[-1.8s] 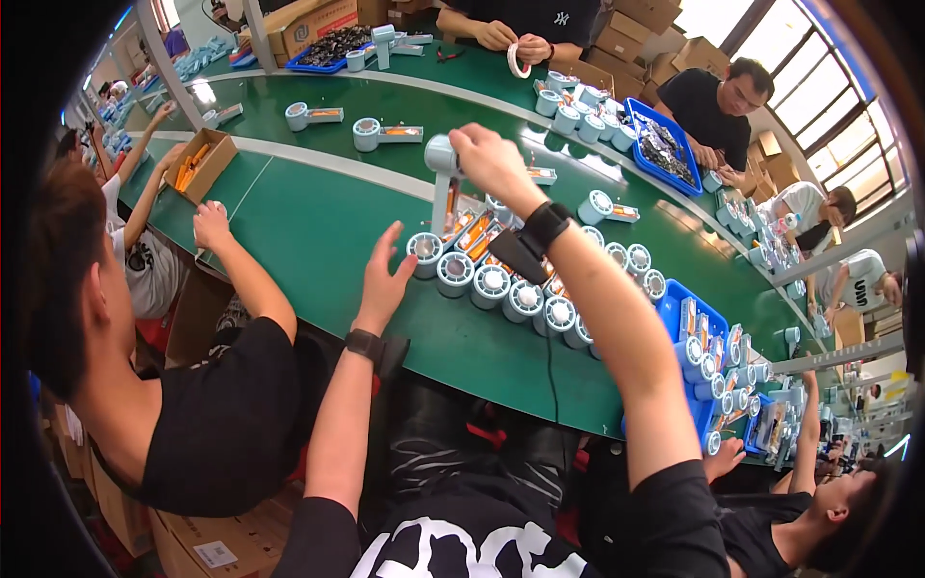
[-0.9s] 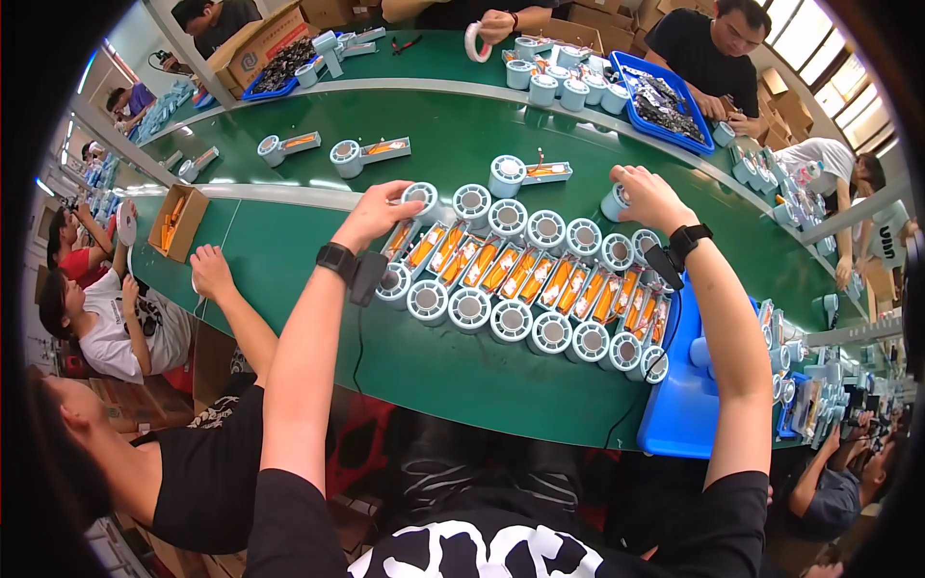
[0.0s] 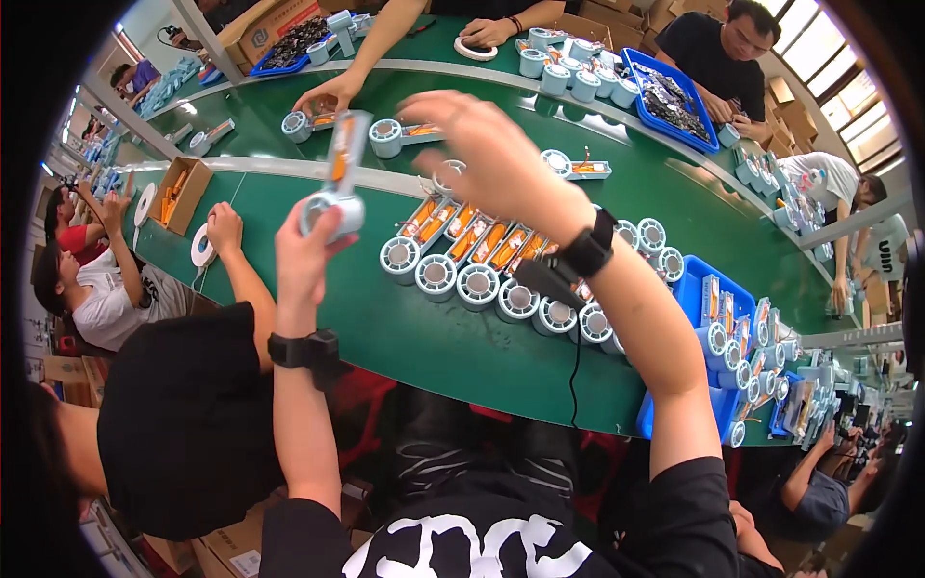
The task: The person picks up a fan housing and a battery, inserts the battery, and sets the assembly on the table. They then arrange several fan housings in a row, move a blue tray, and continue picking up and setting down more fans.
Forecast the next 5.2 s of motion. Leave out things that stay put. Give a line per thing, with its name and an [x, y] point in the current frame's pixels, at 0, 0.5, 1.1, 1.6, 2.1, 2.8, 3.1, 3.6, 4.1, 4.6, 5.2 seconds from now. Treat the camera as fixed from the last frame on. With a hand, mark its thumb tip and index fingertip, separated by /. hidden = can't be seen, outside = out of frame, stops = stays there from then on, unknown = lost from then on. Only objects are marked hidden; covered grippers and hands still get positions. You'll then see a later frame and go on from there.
light blue fan housing: [337, 191] [368, 228] [378, 235] [374, 232] [370, 229] [370, 229] [368, 233] [366, 243] [373, 234] stops
light blue fan housing: [572, 166] [572, 166] [581, 183] [442, 99] [371, 169] [396, 174] stops
light blue fan housing: [400, 136] [400, 136] [400, 136] [400, 136] [400, 136] [494, 153] [500, 159] [576, 165] [574, 373] [557, 377] [538, 376]
left hand: [340, 206]/[342, 199] [368, 239]/[358, 234] [367, 225]/[364, 220] [444, 183]/[408, 105] [386, 151]/[385, 135] [356, 192]/[342, 187] [359, 239]/[341, 234] [332, 234]/[334, 222] [346, 193]/[364, 185] [510, 363]/[502, 319] [473, 344]/[477, 320]
right hand: [430, 160]/[422, 113] [473, 187]/[479, 180] [584, 201]/[578, 169] [449, 114]/[481, 88] [482, 124]/[492, 122] [487, 140]/[486, 133] [478, 159]/[483, 148] [493, 241]/[478, 195] [511, 372]/[512, 348] [567, 379]/[589, 348] [536, 411]/[553, 394]

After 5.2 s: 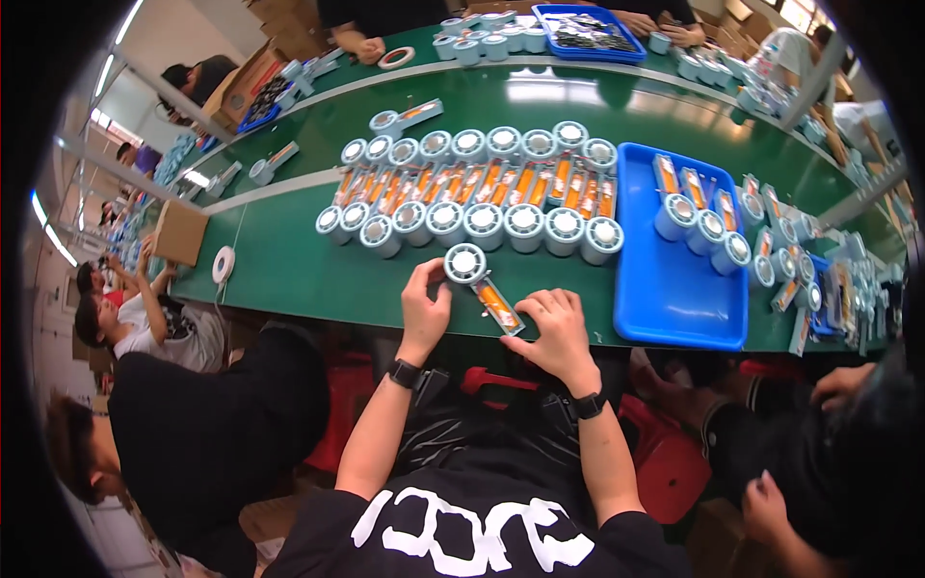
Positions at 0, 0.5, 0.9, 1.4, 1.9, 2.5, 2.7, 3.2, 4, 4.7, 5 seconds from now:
light blue fan housing: [403, 117] [403, 117] [403, 117] [452, 107] [359, 99] [315, 206] stops
left hand: [441, 285]/[438, 261] [403, 276]/[398, 256] [401, 276]/[395, 261] [434, 116]/[424, 100] [341, 133]/[326, 111] [318, 217]/[303, 211] [311, 217]/[311, 209] [299, 227]/[302, 220] [379, 270]/[371, 263] [376, 269]/[372, 261] [372, 272]/[370, 266]
right hand: [510, 338]/[522, 315] [522, 323]/[528, 303] [511, 323]/[524, 301] [509, 329]/[518, 309] [517, 321]/[524, 301] [521, 318]/[527, 298] [523, 317]/[528, 298] [522, 318]/[531, 287] [529, 311]/[542, 292] [524, 312]/[537, 291] [519, 312]/[533, 292]

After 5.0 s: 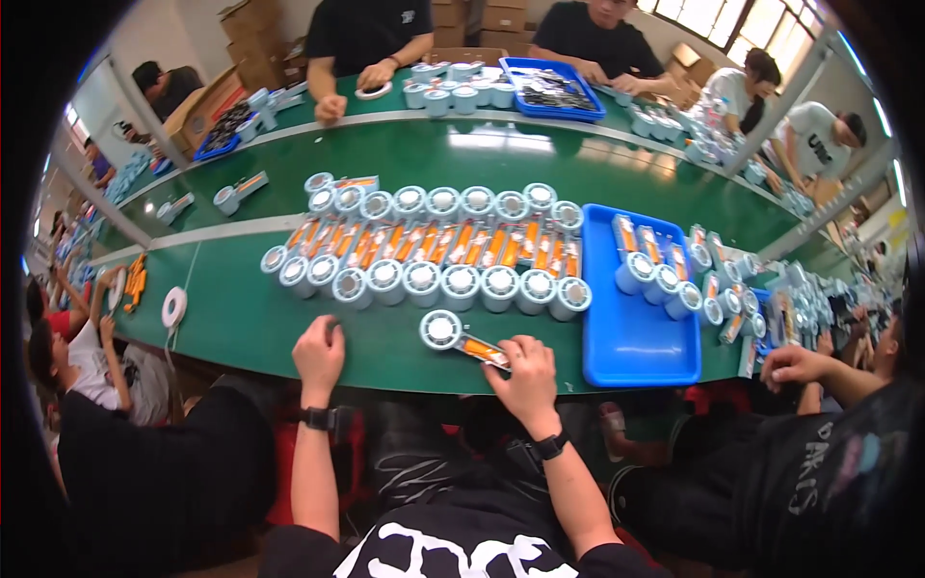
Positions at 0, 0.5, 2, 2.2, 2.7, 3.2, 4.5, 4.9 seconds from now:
left hand: [335, 329]/[332, 322] [335, 327]/[331, 329] [337, 329]/[333, 332] [341, 325]/[338, 325] [311, 309]/[306, 307] [307, 306]/[302, 304] [309, 310]/[305, 310] [314, 314]/[310, 315]
right hand: [487, 368]/[500, 349] [487, 368]/[499, 348] [544, 359]/[532, 363] [550, 388]/[554, 405] [732, 563]/[665, 571] outside outside [737, 569]/outside

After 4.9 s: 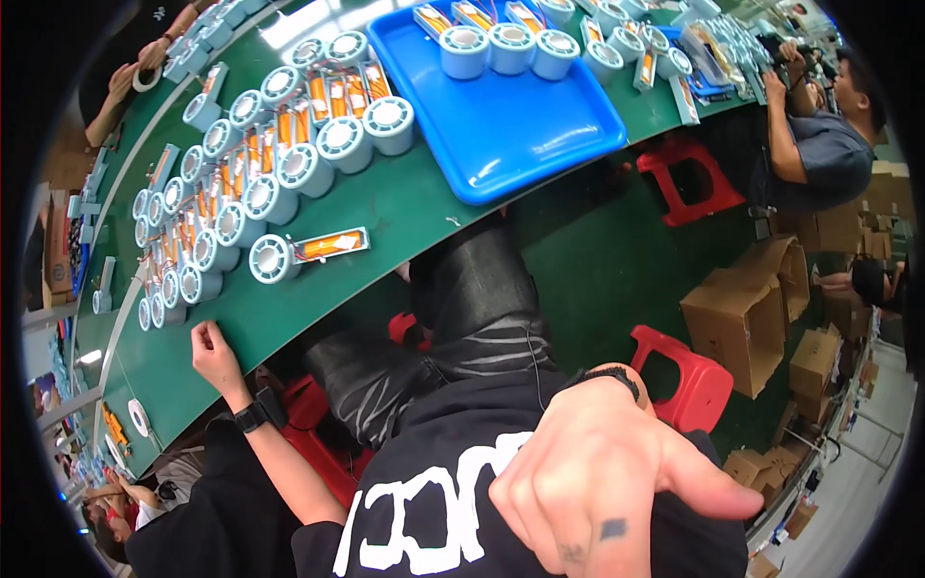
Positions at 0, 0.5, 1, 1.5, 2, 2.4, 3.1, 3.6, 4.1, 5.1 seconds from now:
light blue fan housing: [455, 42] [455, 42] [471, 43] [340, 205] [269, 384] [177, 354] [156, 233] [152, 252] hidden hidden
light blue fan housing: hidden hidden [113, 203] [113, 203] [113, 203] [113, 203] [113, 203] [113, 203] [222, 45] [344, 3]
left hand: [209, 322]/[209, 325] [210, 316]/[212, 321] [224, 313]/[227, 316] [276, 351]/[243, 321] [314, 399]/[224, 339] [189, 388]/[128, 310] [131, 225]/[145, 226] [137, 246]/[149, 251] [250, 85]/[246, 41] [373, 4]/outside
right hand: [786, 495]/outside [750, 531]/outside [480, 71]/[483, 17] [367, 266]/[325, 203] [311, 384]/[248, 376] [332, 353]/[279, 326] [474, 355]/[455, 331] [487, 341]/[472, 317] [496, 315]/[486, 291] [571, 326]/[569, 303]

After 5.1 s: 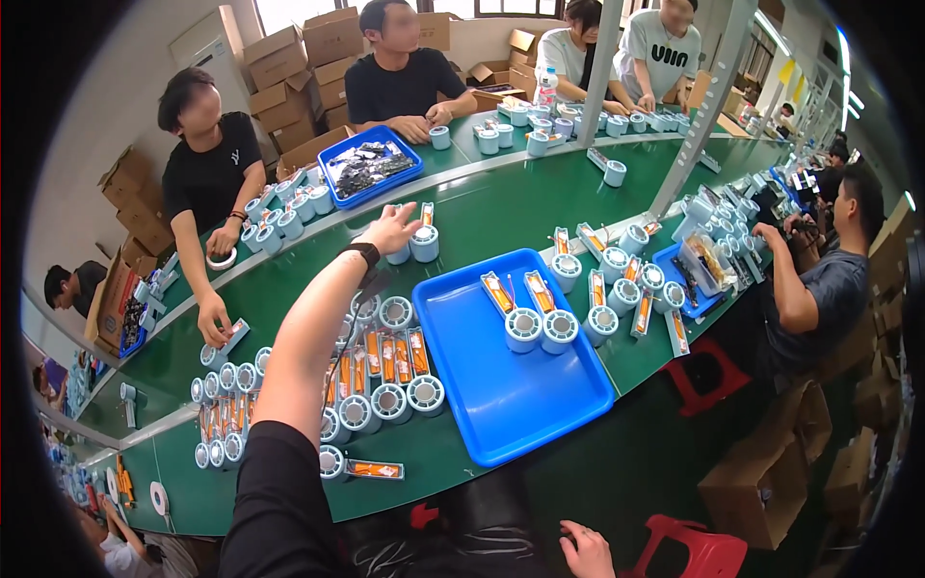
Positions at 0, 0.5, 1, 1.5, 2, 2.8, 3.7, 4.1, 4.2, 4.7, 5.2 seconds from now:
light blue fan housing: [425, 237] [434, 235] [368, 207] [172, 391] [201, 437] [191, 453] [191, 453] [191, 453] [191, 453] [191, 453] hidden
light blue fan housing: [396, 246] [416, 217] [347, 195] [159, 383] [198, 429] [189, 442] [183, 398] [200, 380] [194, 386] [196, 395] [199, 393]
left hand: [421, 238]/[410, 203] [443, 248]/[433, 219] [353, 230]/[351, 199] [175, 410]/[159, 385] [209, 458]/[193, 427] [190, 455]/[169, 426] [179, 402]/[183, 379] [200, 381]/[189, 355] [199, 386]/[187, 359] [198, 391]/[196, 376] [205, 382]/[200, 368]
right hand: [563, 538]/[564, 521] [564, 544]/[568, 526] [570, 543]/[574, 522] [546, 524]/[544, 504] [534, 544]/[532, 522] [528, 540]/[523, 516] stops

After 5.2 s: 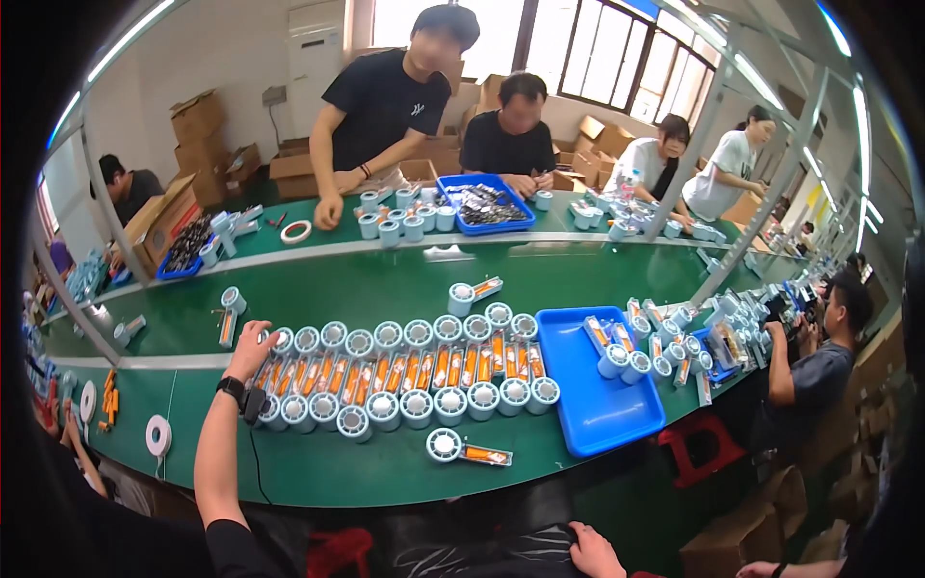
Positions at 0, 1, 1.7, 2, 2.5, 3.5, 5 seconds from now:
white tape roll: [296, 231] [296, 231] [255, 237] [296, 213] [473, 467] [465, 510] [216, 454]
left hand: [276, 335]/[271, 321] [290, 264]/[277, 243] [254, 257]/[244, 258] [290, 231]/[282, 239] [483, 508]/[477, 490] [485, 535]/[474, 528] [375, 470]/[366, 457]
right hand: [577, 545]/[574, 525] [586, 544]/[583, 525] outside [595, 548]/[592, 544] [686, 486]/[681, 483] [486, 518]/[482, 493] [511, 452]/[510, 436]

